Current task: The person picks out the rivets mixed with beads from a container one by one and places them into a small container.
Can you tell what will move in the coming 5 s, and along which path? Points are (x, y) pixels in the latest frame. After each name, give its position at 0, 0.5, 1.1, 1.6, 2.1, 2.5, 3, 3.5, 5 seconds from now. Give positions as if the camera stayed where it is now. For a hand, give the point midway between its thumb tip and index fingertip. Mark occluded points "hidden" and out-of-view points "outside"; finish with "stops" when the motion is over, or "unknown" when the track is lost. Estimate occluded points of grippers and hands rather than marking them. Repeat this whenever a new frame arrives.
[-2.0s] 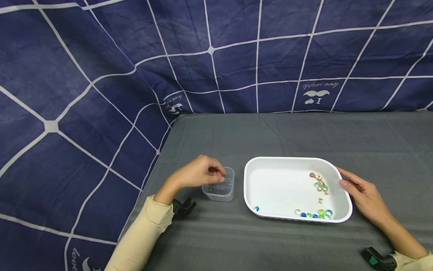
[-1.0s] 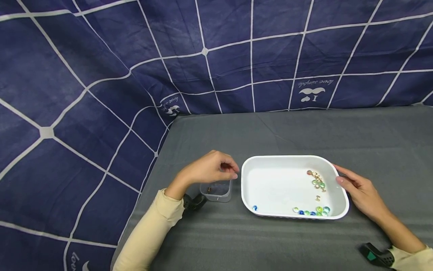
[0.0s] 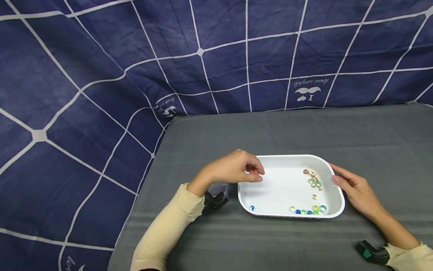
left hand: (260, 180) (273, 183) (286, 187) (295, 190) (303, 191) (310, 192) (314, 191) (318, 192) (318, 201)

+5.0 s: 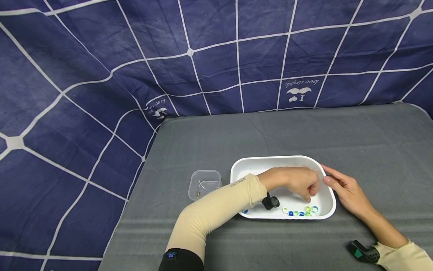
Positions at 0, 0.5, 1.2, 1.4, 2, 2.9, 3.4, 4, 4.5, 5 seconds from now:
small gold metal rivet: hidden hidden hidden hidden hidden hidden hidden (276, 185) (269, 184) (259, 182)
left hand: (310, 202) (307, 204) (306, 201) (306, 200) (302, 196) (288, 190) (284, 189) (274, 187) (268, 186) (258, 184)

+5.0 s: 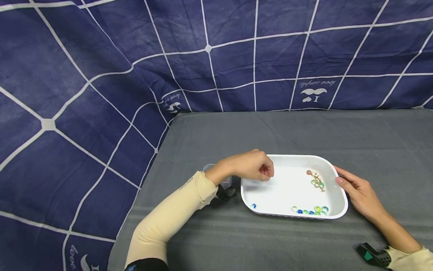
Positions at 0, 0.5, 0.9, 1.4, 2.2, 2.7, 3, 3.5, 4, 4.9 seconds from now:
small gold metal rivet: (270, 178) (262, 177) (253, 176) (241, 174) (230, 174) (221, 174) hidden hidden hidden hidden
left hand: (268, 180) (261, 179) (251, 177) (239, 176) (227, 176) (220, 177) (219, 177) (219, 177) (226, 177) (241, 176)

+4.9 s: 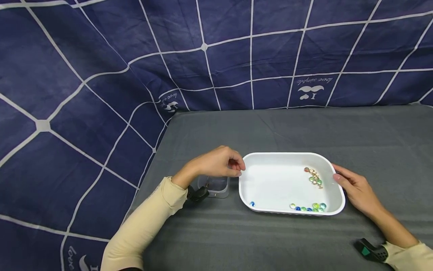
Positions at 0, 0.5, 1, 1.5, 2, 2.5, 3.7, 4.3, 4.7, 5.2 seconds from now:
left hand: (239, 174) (247, 174) (259, 175) (270, 176) (280, 179) (289, 182) (306, 184) (314, 184) stops

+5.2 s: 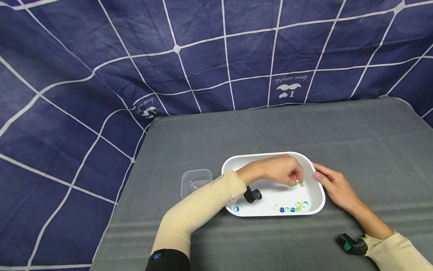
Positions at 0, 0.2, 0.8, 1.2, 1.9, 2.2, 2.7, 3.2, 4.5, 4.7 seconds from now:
left hand: (298, 185) (297, 185) (296, 185) (296, 184) (296, 186) (295, 186) (294, 187) (293, 189) (283, 190) (281, 188)

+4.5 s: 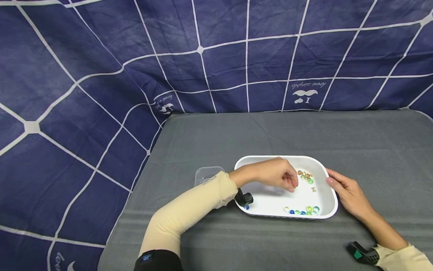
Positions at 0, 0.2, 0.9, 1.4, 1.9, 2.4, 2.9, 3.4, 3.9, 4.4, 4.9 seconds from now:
small gold metal rivet: (295, 187) (293, 186) (285, 182) (277, 181) (267, 180) (252, 178) (235, 174) (222, 172) (214, 173) (213, 173) (216, 192)
left hand: (294, 193) (293, 190) (284, 186) (276, 185) (265, 184) (249, 182) (233, 178) (220, 175) (211, 176) stops

